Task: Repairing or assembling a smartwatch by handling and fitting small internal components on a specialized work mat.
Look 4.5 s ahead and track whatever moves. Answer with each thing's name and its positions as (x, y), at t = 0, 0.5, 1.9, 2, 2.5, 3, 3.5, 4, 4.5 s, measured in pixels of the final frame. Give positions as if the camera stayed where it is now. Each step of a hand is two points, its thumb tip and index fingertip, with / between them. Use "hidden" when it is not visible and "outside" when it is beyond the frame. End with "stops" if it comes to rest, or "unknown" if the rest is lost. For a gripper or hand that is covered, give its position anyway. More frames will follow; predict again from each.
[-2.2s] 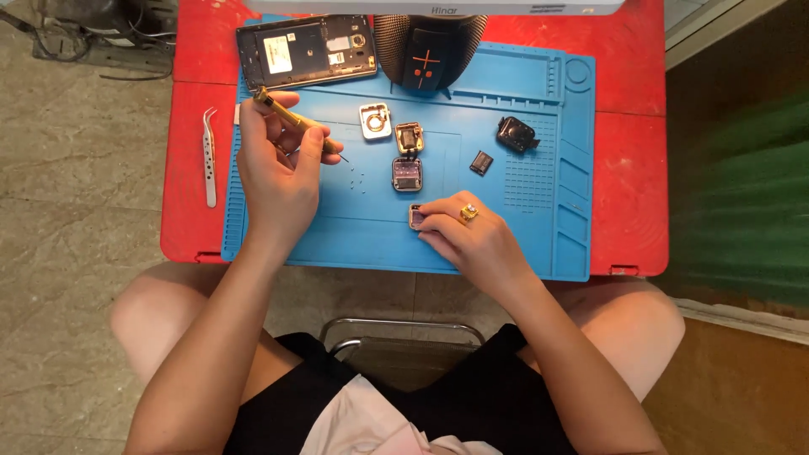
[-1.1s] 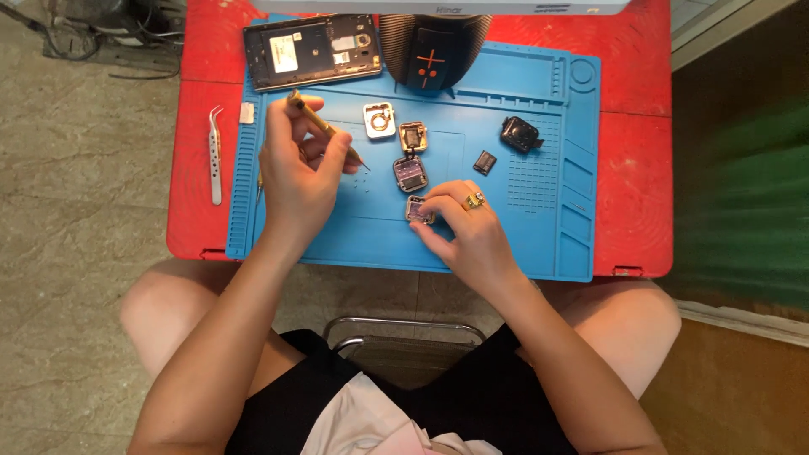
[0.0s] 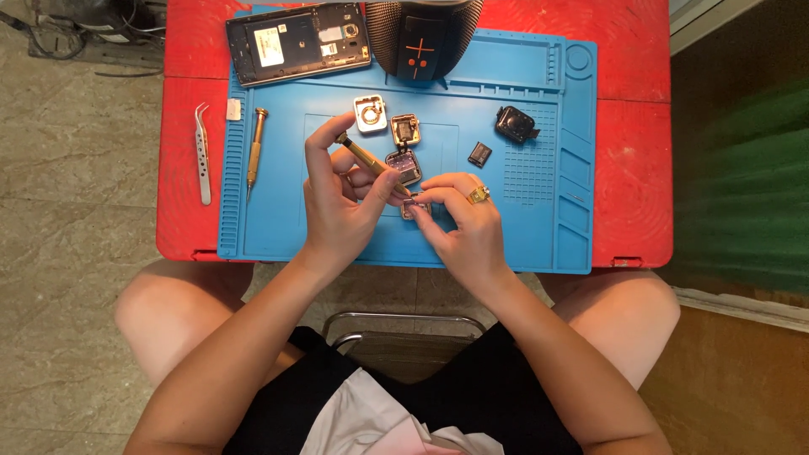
gold precision screwdriver: (374, 164) (376, 165) (398, 176) (398, 176) (401, 181) (403, 185) (404, 189) stops
left hand: (397, 172)/(352, 117) (395, 174)/(354, 118) (403, 185)/(394, 142) (402, 187)/(395, 147) (404, 189)/(404, 154) (415, 197)/(435, 173) (419, 198)/(433, 178) (412, 190)/(425, 173) (417, 191)/(426, 169)

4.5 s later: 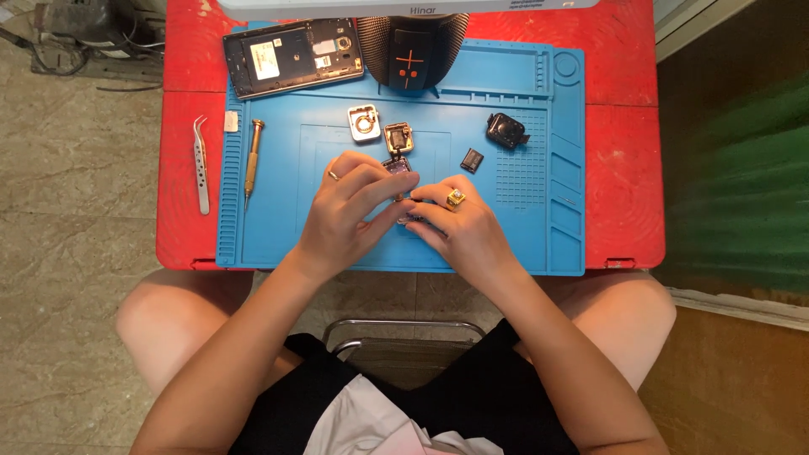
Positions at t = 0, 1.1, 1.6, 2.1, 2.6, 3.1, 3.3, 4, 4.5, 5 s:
left hand: (409, 198)/(416, 176) (406, 201)/(424, 180) (411, 202)/(421, 177) (412, 203)/(427, 188) (412, 200)/(422, 191) stops
right hand: (411, 219)/(411, 212) (412, 218)/(412, 212) (413, 219)/(409, 215) (414, 219)/(418, 210) (550, 6)/outside outside outside outside outside outside

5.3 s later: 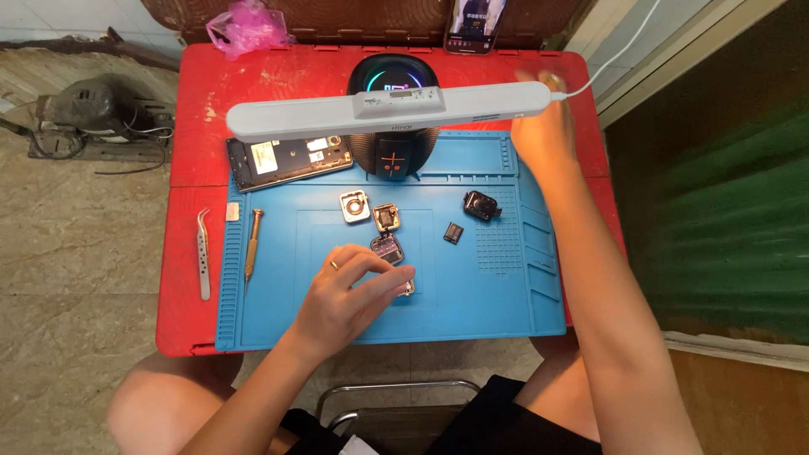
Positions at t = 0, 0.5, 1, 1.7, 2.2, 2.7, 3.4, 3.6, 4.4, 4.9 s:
gold precision screwdriver: hidden hidden hidden hidden hidden hidden hidden hidden (371, 255) (310, 230)
small silver smartwatch case with circuit board: (404, 287) hidden hidden (404, 288) (400, 291) (406, 288) (405, 287) (403, 288) (399, 283) (392, 272)
left hand: (399, 280)/(408, 273) (398, 282)/(413, 270) (399, 284)/(413, 269) (393, 279)/(406, 261) (391, 274)/(408, 259) (395, 278)/(409, 257) (395, 279)/(411, 258) (391, 277)/(409, 255) (376, 265)/(371, 235) (320, 232)/(297, 195)
right hand: (527, 108)/(522, 73) (408, 281)/(402, 276) (394, 289)/(408, 285) (399, 290)/(407, 282) (399, 290)/(404, 287) (399, 289)/(405, 286) (398, 288)/(410, 287) (396, 287)/(406, 287) (400, 291)/(401, 286) (397, 277)/(393, 271)

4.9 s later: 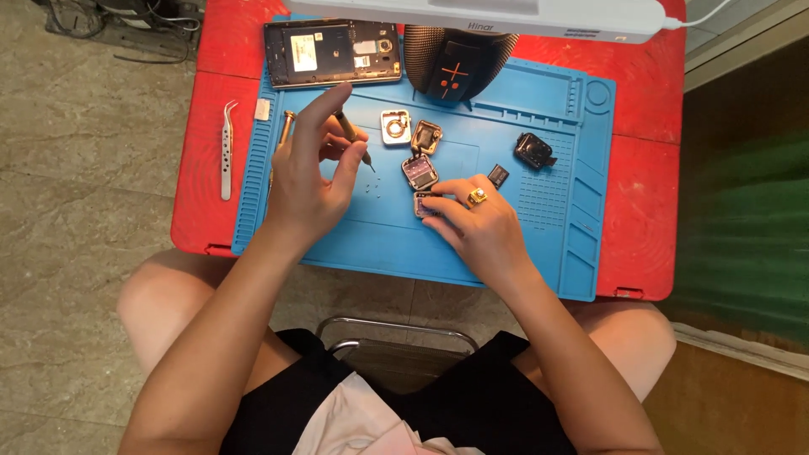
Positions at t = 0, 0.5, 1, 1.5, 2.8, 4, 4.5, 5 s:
gold precision screwdriver: (353, 136) (364, 137) (408, 176) (409, 176) (404, 178) hidden hidden hidden
left hand: (361, 142)/(346, 89) (370, 146)/(362, 90) (410, 183)/(390, 125) (410, 183)/(391, 128) (410, 191)/(392, 142) (432, 198)/(446, 176) (435, 199)/(456, 181) (434, 201)/(459, 189)
right hand: (430, 212)/(428, 205) (434, 217)/(430, 208) (431, 208)/(435, 201) (432, 207)/(439, 211) (435, 228)/(440, 204) (436, 218)/(439, 213) stops

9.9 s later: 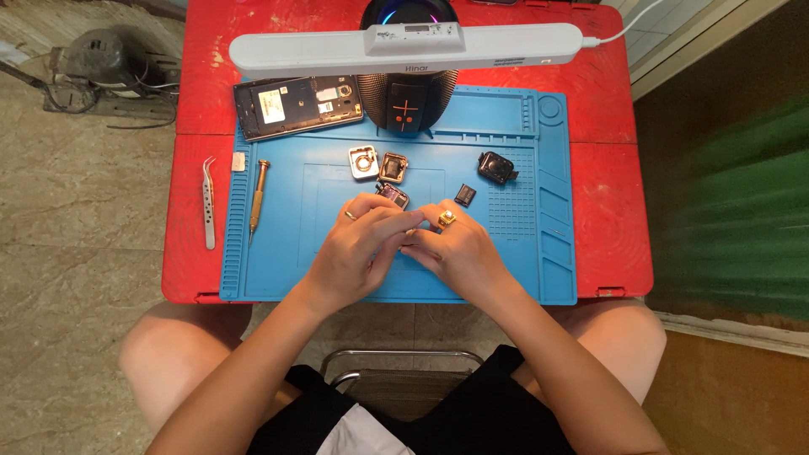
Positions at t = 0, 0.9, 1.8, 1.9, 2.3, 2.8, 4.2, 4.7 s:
gold precision screwdriver: hidden hidden hidden hidden hidden (332, 186) (377, 215) (382, 218)
left hand: (402, 231)/(421, 217) (405, 229)/(415, 213) (402, 229)/(412, 217) (408, 231)/(414, 213) (408, 231)/(415, 214) (340, 186)/(319, 151) (377, 219)/(360, 183) (380, 221)/(365, 185)
right hand: (408, 241)/(413, 245) (410, 244)/(415, 248) (400, 242)/(409, 253) (401, 239)/(410, 253) (401, 240)/(412, 251) (400, 244)/(398, 242) (401, 238)/(399, 235) (406, 235)/(409, 238)

